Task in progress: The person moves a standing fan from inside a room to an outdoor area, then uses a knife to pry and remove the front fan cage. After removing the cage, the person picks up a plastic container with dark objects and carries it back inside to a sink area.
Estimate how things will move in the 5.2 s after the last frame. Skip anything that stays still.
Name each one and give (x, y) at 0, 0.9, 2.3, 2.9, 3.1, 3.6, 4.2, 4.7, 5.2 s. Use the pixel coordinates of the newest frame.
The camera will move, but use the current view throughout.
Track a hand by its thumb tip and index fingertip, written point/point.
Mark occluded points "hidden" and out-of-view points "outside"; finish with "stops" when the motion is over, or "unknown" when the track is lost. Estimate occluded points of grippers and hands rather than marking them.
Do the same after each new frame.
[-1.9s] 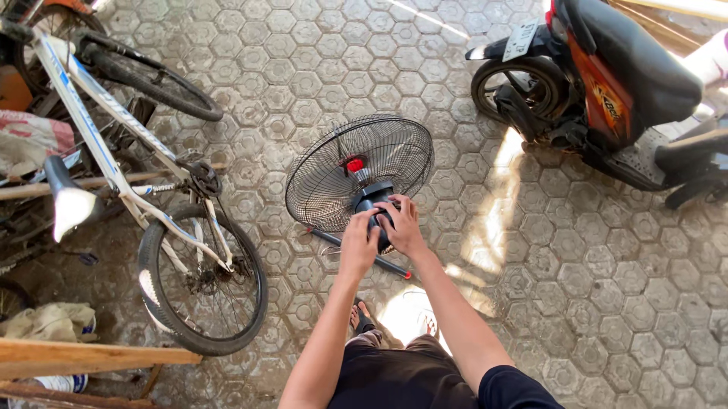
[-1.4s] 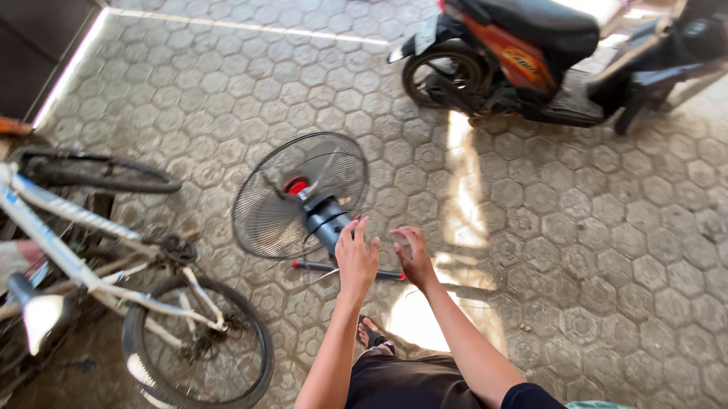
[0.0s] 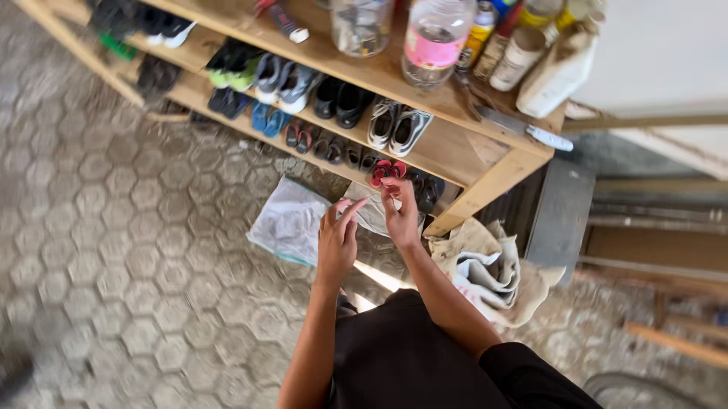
kitchen knife: (526, 130) (521, 125) outside outside outside outside outside outside outside
left hand: (353, 219)/(363, 199) (444, 216)/(449, 196) outside outside outside outside outside outside outside
right hand: (383, 193)/(385, 181) (532, 148)/(549, 132) outside outside outside outside outside outside outside

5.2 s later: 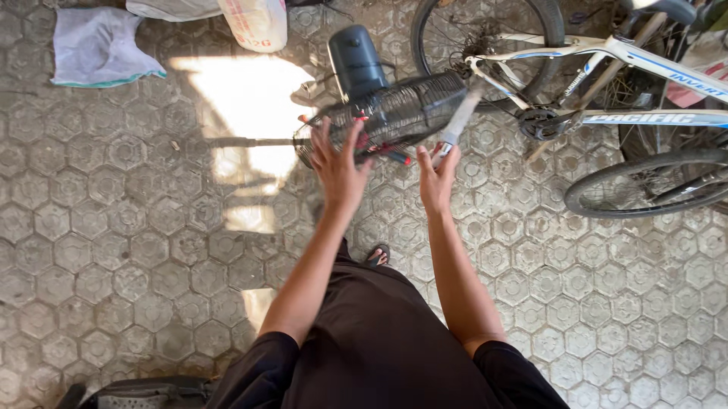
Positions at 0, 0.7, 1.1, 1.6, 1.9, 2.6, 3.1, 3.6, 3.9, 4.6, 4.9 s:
black standing fan: (373, 108) (369, 107) (360, 101) (362, 104) (372, 109) (373, 110) (370, 100) (372, 84) (379, 81) (375, 92) (376, 93)
kitchen knife: (456, 125) (448, 115) (431, 133) (436, 117) (451, 128) (443, 117) (350, 109) (346, 78) (351, 91) (357, 100) (372, 84)
left hand: (373, 161)/(357, 121) (367, 162)/(366, 105) (352, 155)/(356, 95) (352, 153)/(346, 100) (386, 157)/(355, 125) (414, 136)/(401, 127) (380, 139)/(377, 136) (389, 102)/(347, 96) (404, 107)/(384, 90) (388, 123)/(380, 108) (416, 97)/(401, 80)
right hand: (422, 149)/(438, 145) (405, 125)/(433, 125) (396, 144)/(416, 140) (424, 144)/(421, 137) (445, 158)/(448, 160) (441, 150)/(442, 141) (393, 163)/(393, 139) (414, 85)/(405, 79) (413, 80)/(410, 76) (415, 84)/(414, 81) (411, 78)/(415, 61)

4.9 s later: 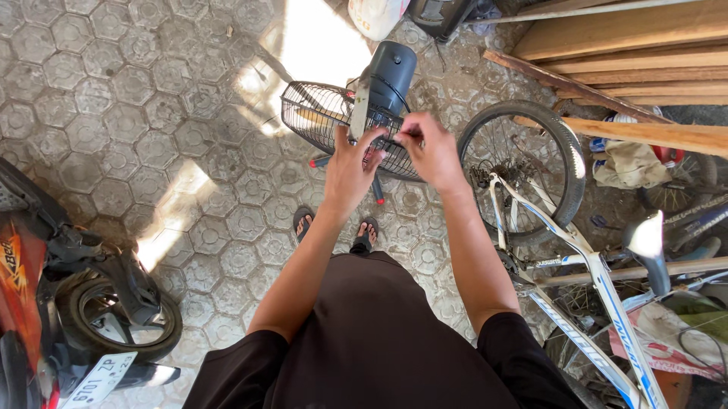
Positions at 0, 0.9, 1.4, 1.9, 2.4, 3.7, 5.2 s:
black standing fan: (364, 123) (371, 123) (372, 123) (369, 128) (366, 124) (369, 123) (339, 112)
kitchen knife: (359, 111) (357, 102) (362, 98) (365, 104) (365, 104) (361, 96) (671, 243)
left hand: (386, 153)/(383, 129) (386, 156)/(381, 141) (381, 146)/(382, 143) (385, 157)/(383, 149) (376, 152)/(375, 147) (353, 140)/(365, 124) (641, 284)/(657, 260)
right hand: (396, 137)/(407, 126) (399, 155)/(397, 138) (418, 125)/(419, 125) (442, 135)/(450, 131) (401, 158)/(420, 139) (378, 159)/(391, 153) (663, 252)/(672, 254)

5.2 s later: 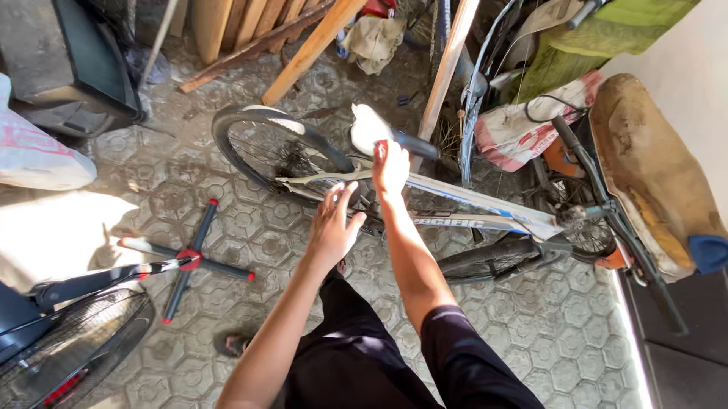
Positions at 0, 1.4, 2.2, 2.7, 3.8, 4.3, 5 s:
black standing fan: (57, 335) (57, 335) (68, 308) (66, 304) (63, 312) (74, 310) (92, 314)
kitchen knife: (375, 134) (358, 151) stops
left hand: (363, 215)/(352, 184) (124, 371)/(89, 361) outside outside outside outside outside
right hand: (376, 149)/(382, 144) (147, 340)/(123, 339) outside outside outside outside outside

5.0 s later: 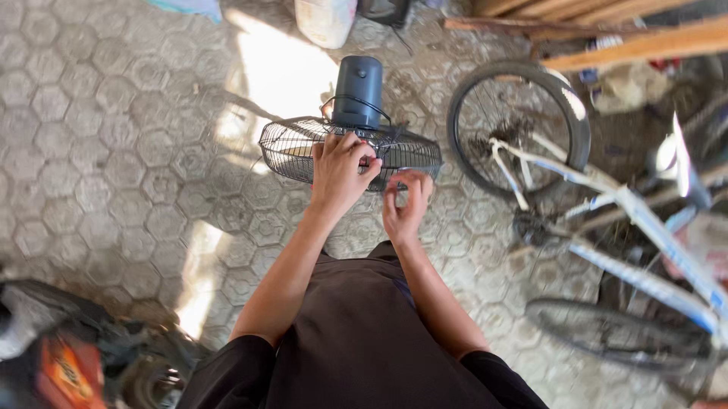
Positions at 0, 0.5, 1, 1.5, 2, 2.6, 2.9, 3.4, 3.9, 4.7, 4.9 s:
black standing fan: (353, 142) (353, 141) (363, 138) (367, 131) (364, 136) (360, 137) (358, 140) (360, 141) (357, 142) (349, 142) (349, 141)
left hand: (379, 163)/(368, 160) (375, 158)/(366, 156) (377, 163)/(362, 165) (379, 168)/(361, 156) (368, 174)/(371, 162) (366, 170)/(369, 163) (369, 172)/(371, 164) (369, 171)/(370, 163) (369, 175)/(371, 167) (361, 173)/(386, 161) (358, 173)/(391, 165)
right hand: (393, 182)/(396, 177) (375, 174)/(384, 170) (379, 171)/(382, 174) (381, 166)/(388, 167) (387, 174)/(393, 175) (390, 167)/(394, 169) (391, 170)/(396, 171) (389, 170)/(391, 171) (395, 178)/(400, 180) (388, 142)/(400, 142) (394, 146)/(406, 137)

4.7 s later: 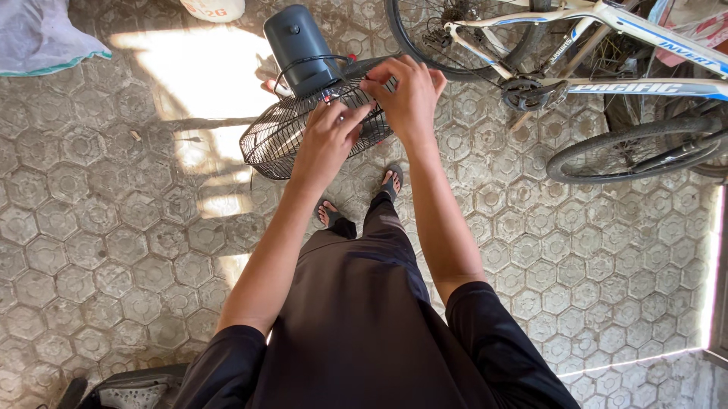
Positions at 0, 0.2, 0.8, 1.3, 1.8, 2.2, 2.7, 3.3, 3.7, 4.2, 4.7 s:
left hand: (352, 130)/(371, 104) (348, 131)/(377, 106) (353, 129)/(366, 105) (352, 125)/(354, 110) (360, 127)/(359, 116) (357, 124)/(355, 116) (357, 122)/(355, 113) (363, 122)/(359, 117) stops
right hand: (363, 83)/(374, 77) (370, 85)/(378, 68) (372, 119)/(379, 121) (372, 118)/(381, 117) (379, 123)/(387, 121) (376, 117)/(382, 116) (379, 113)/(386, 108) (383, 114)/(389, 113) (380, 109)/(384, 109) (379, 113)/(384, 115) (383, 118)/(386, 115)

